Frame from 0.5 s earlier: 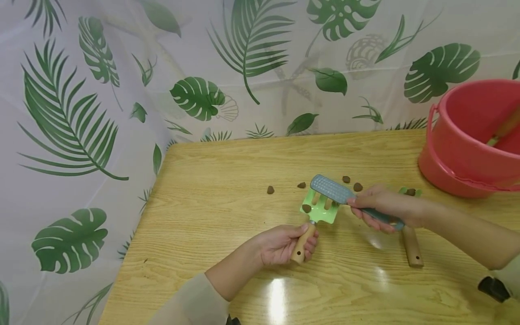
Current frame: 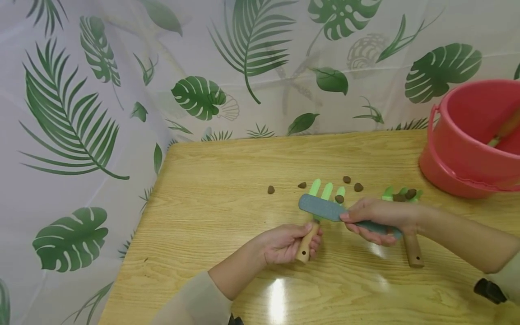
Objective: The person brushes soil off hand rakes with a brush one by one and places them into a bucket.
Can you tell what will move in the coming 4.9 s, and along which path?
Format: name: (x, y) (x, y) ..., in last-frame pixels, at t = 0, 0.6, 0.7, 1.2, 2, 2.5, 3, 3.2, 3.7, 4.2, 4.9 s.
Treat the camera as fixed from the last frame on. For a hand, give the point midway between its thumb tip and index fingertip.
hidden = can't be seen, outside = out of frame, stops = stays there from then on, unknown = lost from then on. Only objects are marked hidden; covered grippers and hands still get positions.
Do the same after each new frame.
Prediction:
blue-grey cleaning brush: (344, 215) (345, 216) (346, 215) (350, 201) (362, 189) (357, 194) (343, 218) (344, 221) (342, 217) (353, 202) (371, 185)
left hand: (320, 222) (323, 225) (323, 225) (321, 227) (317, 228) (317, 227) (319, 227) (320, 228) (318, 226) (318, 229) (320, 234)
right hand: (352, 219) (350, 221) (351, 220) (353, 209) (361, 195) (357, 201) (349, 223) (349, 226) (348, 222) (355, 209) (365, 191)

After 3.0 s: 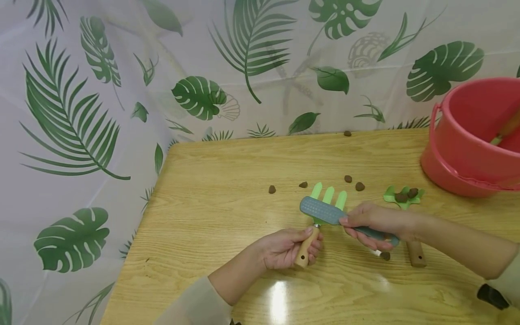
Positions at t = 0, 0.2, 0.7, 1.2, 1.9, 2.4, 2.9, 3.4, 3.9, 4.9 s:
blue-grey cleaning brush: (344, 218) (345, 221) (344, 217) (354, 202) (372, 185) (374, 183) (375, 181) (371, 180) (344, 193) (343, 196)
green three-pronged hand fork with wooden handle: (318, 224) (319, 226) (317, 223) (318, 227) (316, 228) (308, 221) (295, 202) (295, 195) (298, 193) (306, 193)
left hand: (320, 227) (321, 228) (319, 226) (319, 229) (321, 234) (310, 225) (291, 206) (290, 193) (292, 193) (301, 192)
right hand: (350, 223) (350, 227) (349, 222) (356, 209) (366, 191) (366, 188) (367, 184) (364, 182) (341, 196) (338, 199)

